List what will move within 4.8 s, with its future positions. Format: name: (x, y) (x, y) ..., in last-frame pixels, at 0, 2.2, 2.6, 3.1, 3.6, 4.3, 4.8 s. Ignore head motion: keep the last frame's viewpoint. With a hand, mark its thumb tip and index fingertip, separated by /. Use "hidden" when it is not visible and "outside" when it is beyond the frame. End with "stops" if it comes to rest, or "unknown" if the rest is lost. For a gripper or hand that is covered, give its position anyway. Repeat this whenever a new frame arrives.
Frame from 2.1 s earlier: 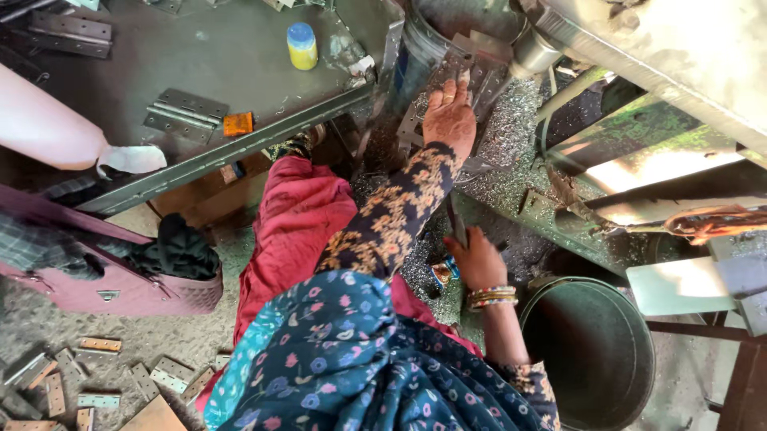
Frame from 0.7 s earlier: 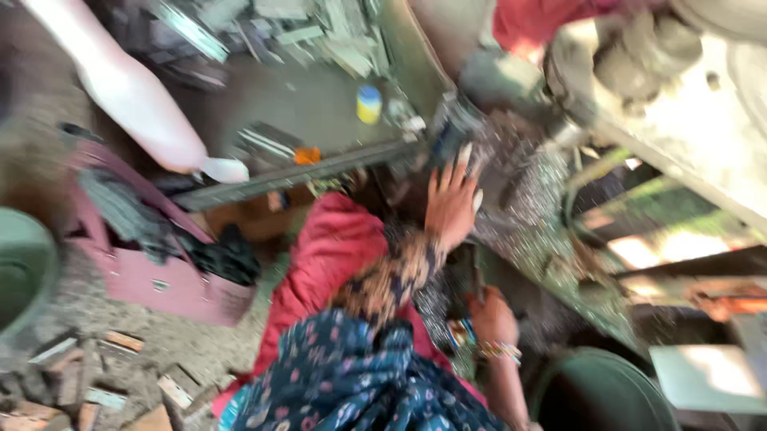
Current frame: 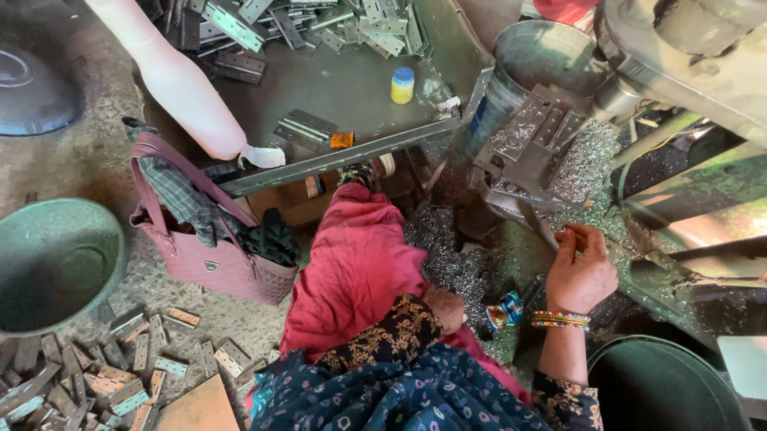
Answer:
bent metal lever handle: (542, 230) (559, 261) (533, 269) (528, 263) (527, 256) (526, 262) (514, 262)
steel hinge: (308, 126) (308, 126) (308, 126) (319, 128) (322, 119) (552, 146) (551, 139)
left hand: (474, 309)/(469, 290) (279, 146)/(280, 126) (302, 128)/(302, 110) (307, 124)/(302, 109) (305, 118)/(306, 109) (530, 197)/(549, 175) (534, 173)/(525, 167)
right hand: (572, 229)/(572, 226) (611, 284)/(617, 279) (553, 294)/(552, 292) (543, 293)/(538, 289) (539, 286)/(536, 284) (531, 288)/(537, 270) (502, 283)/(518, 278)

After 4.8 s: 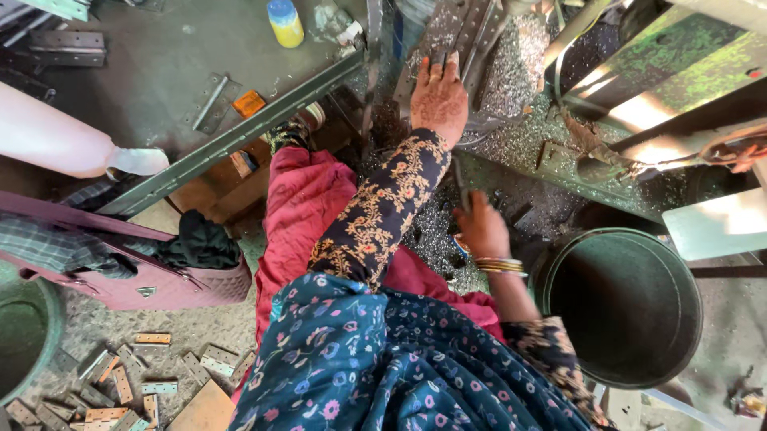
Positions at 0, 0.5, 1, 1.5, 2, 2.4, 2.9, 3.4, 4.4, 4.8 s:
bent metal lever handle: (463, 189) (460, 200) (463, 192) (471, 189) (474, 171) (471, 160) (468, 156) (465, 192) (474, 178) (474, 182)
steel hinge: (470, 46) (475, 36) (472, 23) (474, 15) (485, 17) (467, 89) (454, 71) (471, 49) (469, 24) (469, 21)
left hand: (461, 90)/(451, 85) (463, 79)/(457, 77) (467, 64)/(462, 52) (475, 47)/(469, 30) (474, 52)/(472, 38) (455, 114)/(464, 95) (466, 117)/(452, 100) (470, 89)/(463, 76) (468, 69)/(461, 71) (469, 57)/(467, 33)
right hand: (455, 213)/(471, 203) (454, 212)/(471, 213) (456, 214)/(470, 213) (462, 208)/(476, 207) (475, 193)/(496, 178) (483, 160)/(490, 160) (478, 167)/(487, 159) (456, 209)/(469, 212) (467, 203)/(483, 205) (463, 206)/(481, 207)

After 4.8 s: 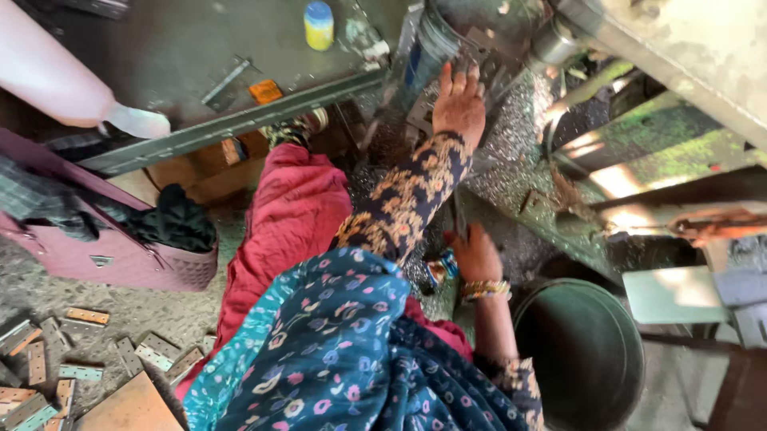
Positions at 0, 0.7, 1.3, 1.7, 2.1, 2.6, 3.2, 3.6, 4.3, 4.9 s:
bent metal lever handle: (458, 215) (447, 234) (471, 202) (469, 203) (463, 199) (460, 217) (446, 231) (449, 229) (452, 233) (463, 200)
steel hinge: (228, 84) (228, 84) (239, 72) (245, 74) (452, 111) (487, 86) (488, 84) (491, 76) (495, 70) (467, 143)
left hand: (476, 101)/(478, 79) (483, 92)/(482, 76) (231, 84)/(211, 55) (229, 72)/(214, 39) (440, 110)/(437, 111) (471, 134)/(465, 130) (466, 128)/(465, 115) (477, 111)/(474, 99) (489, 95)/(487, 74) (443, 153)/(453, 142)
right hand: (444, 237)/(460, 241) (438, 245)/(449, 244) (490, 193)/(498, 185) (488, 194)/(493, 189) (475, 199)/(485, 196) (444, 230)/(466, 223) (437, 242)/(447, 247) (434, 248)/(448, 246) (443, 241)/(457, 243) (479, 197)/(489, 190)

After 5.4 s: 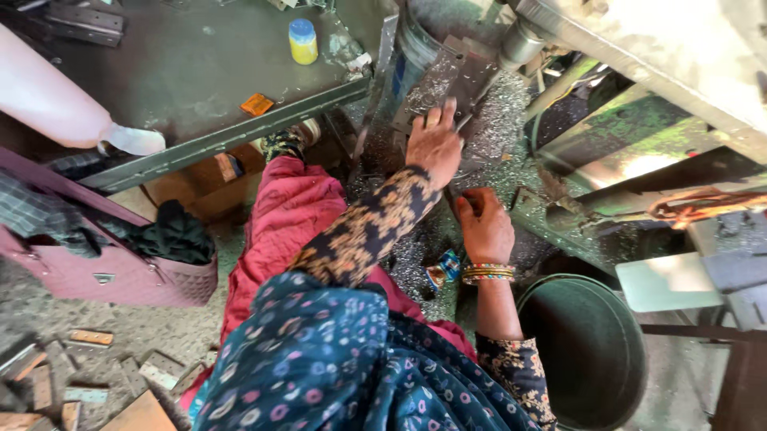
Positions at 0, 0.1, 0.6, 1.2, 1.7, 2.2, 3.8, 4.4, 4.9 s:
bent metal lever handle: (452, 199) (449, 194) (440, 227) (453, 220) (446, 237) (447, 245) (470, 204) (457, 191) (452, 187)
steel hinge: (458, 114) (453, 118) (457, 103) (469, 80) (477, 75) (471, 72) hidden hidden hidden
steel hinge: hidden hidden hidden hidden hidden hidden (202, 21) (202, 21) (232, 39)
dark steel hinge: (86, 24) (86, 24) hidden hidden hidden hidden (14, 28) hidden hidden
left hand: (460, 146)/(451, 137) (450, 152)/(442, 141) (452, 123)/(451, 112) (463, 109)/(458, 105) (470, 94)/(466, 84) (472, 95)/(468, 85) (94, 6)/(38, 0) (205, 67)/(194, 45) (240, 57)/(219, 26)
right hand: (459, 201)/(467, 194) (455, 201)/(465, 193) (433, 248)/(444, 244) (443, 238)/(459, 240) (440, 243)/(451, 243) (441, 250)/(446, 247) unknown

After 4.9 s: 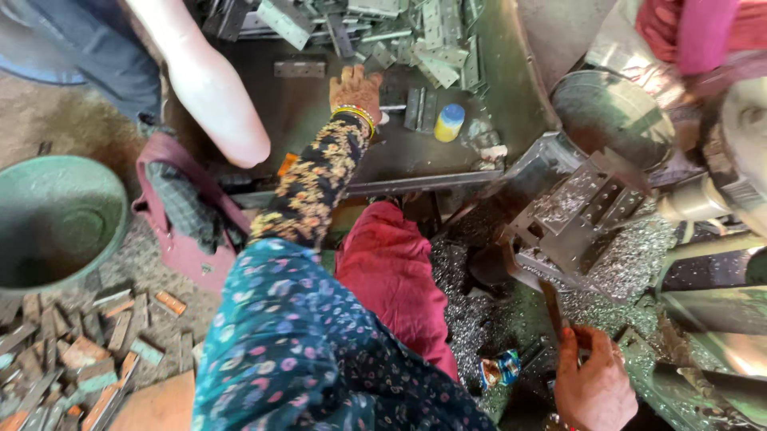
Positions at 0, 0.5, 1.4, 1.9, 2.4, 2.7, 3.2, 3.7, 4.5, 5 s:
bent metal lever handle: (552, 306) (551, 307) (548, 311) (546, 312) (540, 332) (534, 332) (517, 333) (515, 338) (515, 343) (555, 331)
steel hinge: (386, 105) (377, 101) (564, 314) (502, 294) (596, 237) (616, 215) (608, 221) (613, 217) (622, 206) (585, 261)
left hand: (384, 117)/(376, 88) (394, 123)/(395, 113) (565, 310)/(561, 300) (509, 272)/(502, 260) (552, 266)/(547, 251) (571, 248)/(565, 241) (563, 254)/(556, 245) (575, 242)/(572, 233) (602, 218)/(606, 194) (547, 266)/(553, 246)
right hand: (569, 330)/(582, 331) (562, 330)/(576, 331) (558, 332)/(564, 309) (558, 330)/(577, 316) (521, 338)/(555, 320) (513, 344)/(542, 334) (500, 352)/(515, 359) (504, 350)/(518, 359) (506, 352)/(521, 360) (572, 331)/(595, 324)

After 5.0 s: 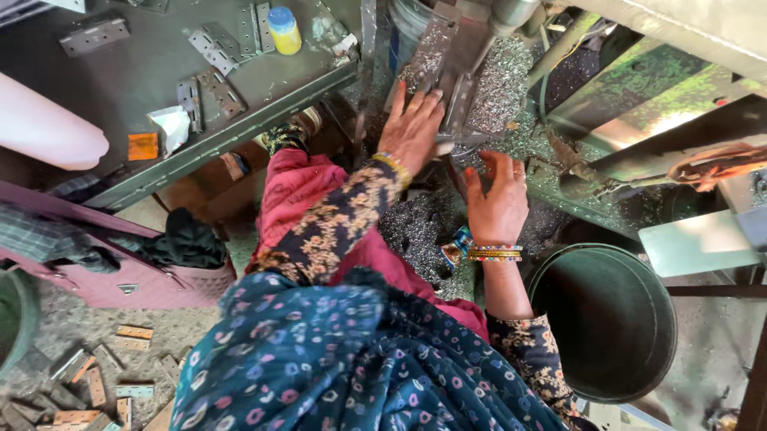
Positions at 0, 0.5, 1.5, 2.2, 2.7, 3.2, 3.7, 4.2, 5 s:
bent metal lever handle: (457, 180) (457, 182) (449, 208) (457, 213) (465, 187) (458, 173) (455, 171) (454, 172) (453, 177)
steel hinge: (455, 105) (458, 80) (460, 64) (474, 43) hidden hidden hidden hidden hidden
brownish steel hinge: (221, 93) (221, 93) (221, 93) (221, 93) (221, 93) (225, 81) (229, 68) (234, 54) (463, 67)
left hand: (438, 130)/(437, 111) (458, 108)/(457, 100) (455, 88)/(450, 79) (461, 61)/(457, 42) (338, 71)/(327, 61) (252, 75)/(229, 42) (241, 76)/(221, 44) (238, 72)/(220, 57) (451, 124)/(443, 113)
right hand: (469, 173)/(484, 157) (463, 179)/(474, 170) (441, 227)/(456, 228) (449, 223)/(463, 223) (480, 181)/(493, 169) (474, 166)/(483, 160) (470, 166)/(478, 161) (467, 168)/(474, 163) (460, 194)/(475, 183)

